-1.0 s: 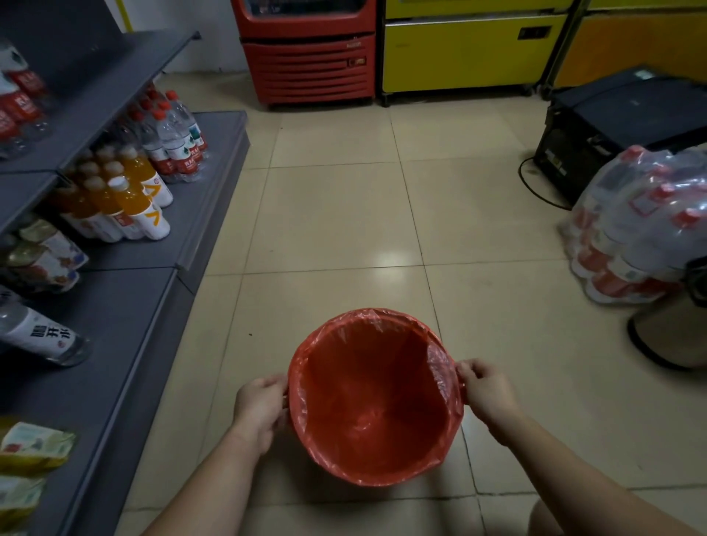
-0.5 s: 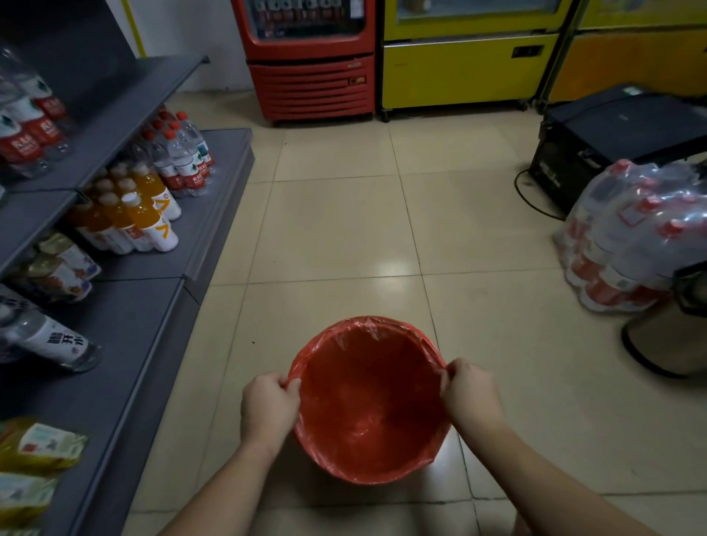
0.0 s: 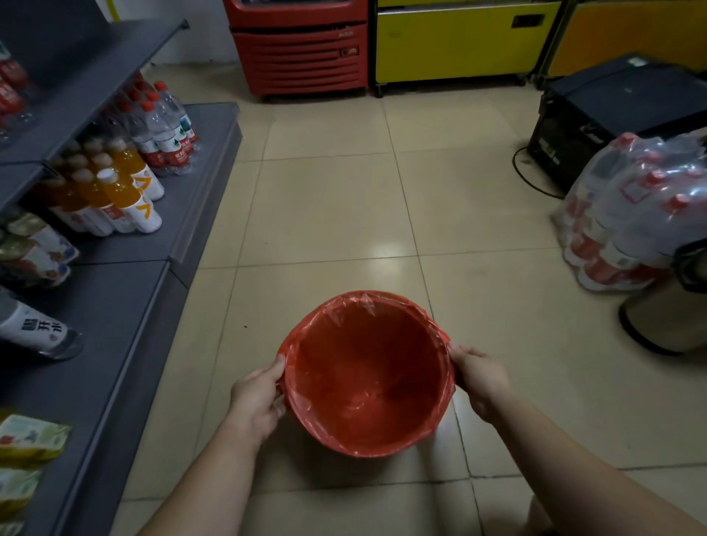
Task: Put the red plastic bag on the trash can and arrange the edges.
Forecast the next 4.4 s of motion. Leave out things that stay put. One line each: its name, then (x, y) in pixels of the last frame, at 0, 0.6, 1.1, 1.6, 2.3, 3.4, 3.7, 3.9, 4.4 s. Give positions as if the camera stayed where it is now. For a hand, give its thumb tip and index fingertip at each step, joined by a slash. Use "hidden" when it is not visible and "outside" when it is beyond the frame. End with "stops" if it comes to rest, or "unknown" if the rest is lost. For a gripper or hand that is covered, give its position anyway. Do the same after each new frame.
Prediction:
red plastic bag: (367, 374) (367, 373) (370, 372) (370, 375) (369, 379) (368, 380) (368, 381) (369, 382) (369, 388)
left hand: (289, 355)/(292, 360) (295, 405)/(293, 408) (289, 415)/(291, 413) (302, 327)/(306, 334) (288, 329)/(297, 342) (312, 300)/(310, 304) (331, 308)/(328, 311) (329, 307)/(325, 308) (328, 302)/(329, 313)
right hand: (445, 345)/(441, 357) (453, 388)/(448, 398) (450, 412)/(446, 406) (420, 319)/(423, 322) (428, 315)/(429, 324) (409, 287)/(409, 297) (384, 297)/(392, 303) (385, 297)/(392, 302) (385, 299)/(387, 308)

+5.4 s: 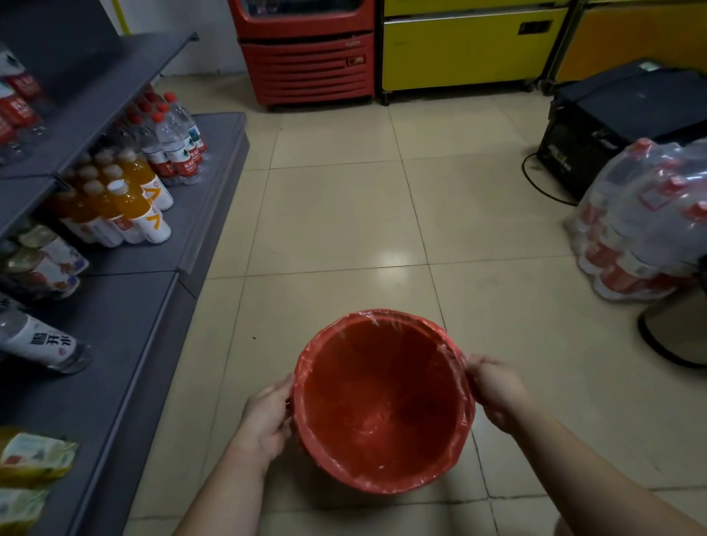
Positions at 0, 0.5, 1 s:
left hand: (299, 377)/(307, 385) (287, 410)/(299, 412) (303, 418)/(317, 421)
right hand: (453, 359)/(458, 374) (465, 400)/(457, 413) (465, 416)/(455, 448)

